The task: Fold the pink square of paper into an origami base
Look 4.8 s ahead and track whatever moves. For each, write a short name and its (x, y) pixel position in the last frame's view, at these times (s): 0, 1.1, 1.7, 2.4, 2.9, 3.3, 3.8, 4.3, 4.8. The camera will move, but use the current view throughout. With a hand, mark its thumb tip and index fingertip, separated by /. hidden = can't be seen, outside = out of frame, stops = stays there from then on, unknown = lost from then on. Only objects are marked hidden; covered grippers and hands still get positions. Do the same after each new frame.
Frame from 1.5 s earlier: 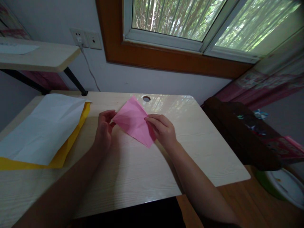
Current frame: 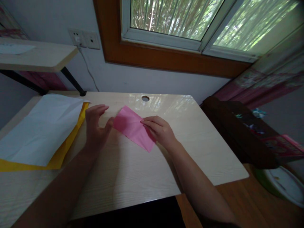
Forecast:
pink square of paper: (133, 128) (131, 132) (131, 133) (133, 132) stops
left hand: (116, 120)/(110, 109) (122, 124)/(124, 125) (124, 127)/(126, 127) (123, 130)/(124, 131) (121, 128)/(124, 129) (122, 129)/(126, 128) (125, 132)/(128, 129) (126, 129)/(127, 131) (126, 127)/(127, 128)
right hand: (146, 126)/(140, 123) (143, 128)/(142, 129) (142, 128)/(141, 129) (145, 130)/(142, 131) (145, 129)/(142, 126) (140, 135)/(138, 125) (141, 132)/(138, 130) (142, 129)/(139, 131) (142, 128)/(139, 130)

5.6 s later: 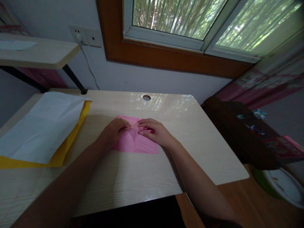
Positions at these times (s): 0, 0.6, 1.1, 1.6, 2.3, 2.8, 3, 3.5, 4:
pink square of paper: (134, 135) (135, 138) (134, 138) (134, 134) (133, 133) (134, 133) (133, 133) (123, 145) (121, 143)
left hand: (128, 128)/(128, 130) (129, 129)/(130, 131) (129, 129)/(130, 131) (127, 126)/(128, 128) (127, 125)/(127, 124) (130, 129)/(131, 128) (126, 124)/(129, 124) (121, 125)/(122, 124) (122, 132)/(127, 122)
right hand: (141, 133)/(138, 128) (140, 138)/(135, 122) (138, 140)/(134, 122) (139, 134)/(141, 129) (140, 130)/(143, 131) (140, 130)/(143, 131) (140, 131)/(142, 131) (137, 137)/(138, 137) (138, 142)/(136, 141)

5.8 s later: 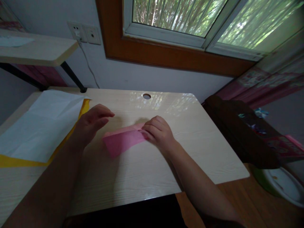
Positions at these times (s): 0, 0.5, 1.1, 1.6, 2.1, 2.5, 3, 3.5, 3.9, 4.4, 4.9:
pink square of paper: (124, 139) (131, 134) (132, 133) (132, 132) (131, 129) (137, 117) (132, 117) (133, 117) (134, 117) (129, 127) (130, 122)
right hand: (141, 132)/(142, 131) (143, 128)/(143, 128) (140, 129)/(140, 130) (140, 127)/(140, 127) (142, 125)/(142, 126) (152, 116)/(152, 118) (150, 116)/(150, 119) (151, 116)/(151, 118) (150, 117)/(150, 119) (143, 125)/(142, 125) (144, 124)/(143, 124)

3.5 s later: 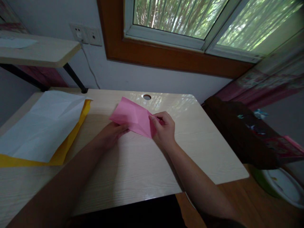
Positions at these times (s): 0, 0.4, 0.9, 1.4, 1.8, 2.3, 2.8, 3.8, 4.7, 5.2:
pink square of paper: (134, 117) (135, 117) (130, 127) (131, 123) (133, 123) (132, 125) (133, 125) (132, 124) (135, 129) (141, 135)
left hand: (130, 125)/(130, 121) (114, 112)/(107, 104) (124, 122)/(126, 120) (123, 122)/(126, 122) (125, 123)/(127, 123) (128, 124)/(130, 123) (129, 126)/(131, 124) (127, 125)/(130, 123) (128, 130)/(134, 127) (130, 135)/(137, 133)
right hand: (152, 116)/(152, 119) (150, 118)/(150, 119) (144, 126)/(143, 126) (145, 125)/(143, 125) (143, 126)/(141, 125) (143, 126)/(141, 126) (141, 127)/(138, 126) (140, 130)/(138, 126) (150, 124)/(146, 127) (147, 125)/(144, 119)

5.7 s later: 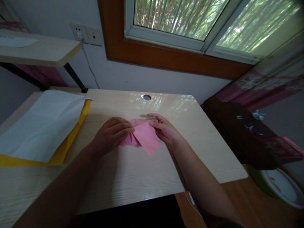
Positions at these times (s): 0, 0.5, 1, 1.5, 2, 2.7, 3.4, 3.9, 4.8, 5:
pink square of paper: (141, 134) (138, 131) (131, 127) (132, 128) (132, 131) (132, 133) (136, 120) (133, 125) (134, 118) (135, 118)
left hand: (129, 134)/(136, 132) (128, 130)/(132, 127) (124, 124)/(128, 121) (128, 125)/(130, 118) (130, 127)/(131, 122) (131, 131)/(136, 128) (131, 122)/(131, 116) (128, 120)/(129, 118) (121, 116)/(115, 112) (132, 128)/(129, 114)
right hand: (150, 124)/(148, 116) (147, 123)/(144, 119) (141, 130)/(138, 126) (142, 127)/(139, 124) (140, 129)/(136, 127) (140, 133)/(136, 132) (149, 117)/(145, 119) (145, 120)/(142, 122) (149, 119)/(147, 121) (148, 121)/(146, 122)

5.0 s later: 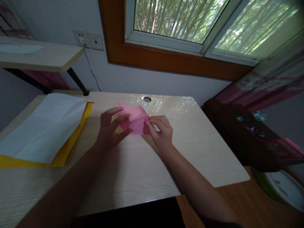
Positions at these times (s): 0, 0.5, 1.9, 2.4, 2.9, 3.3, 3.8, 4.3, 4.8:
pink square of paper: (135, 120) (138, 125) (141, 130) (143, 129) (140, 138) (141, 143) (140, 135) (140, 137) (136, 135)
left hand: (132, 129)/(129, 116) (131, 128)/(132, 126) (137, 136)/(140, 121) (131, 129)/(133, 129) (136, 147)/(137, 120) (136, 148)/(136, 137) (131, 133)/(133, 129) (135, 132)/(137, 123) (132, 129)/(129, 120)
right hand: (148, 123)/(146, 123) (146, 127)/(144, 127) (150, 125)/(148, 126) (153, 123)/(151, 123) (147, 129)/(147, 131) (145, 132)/(145, 133) (147, 125)/(146, 127) (146, 124)/(146, 125) (144, 126)/(147, 125)

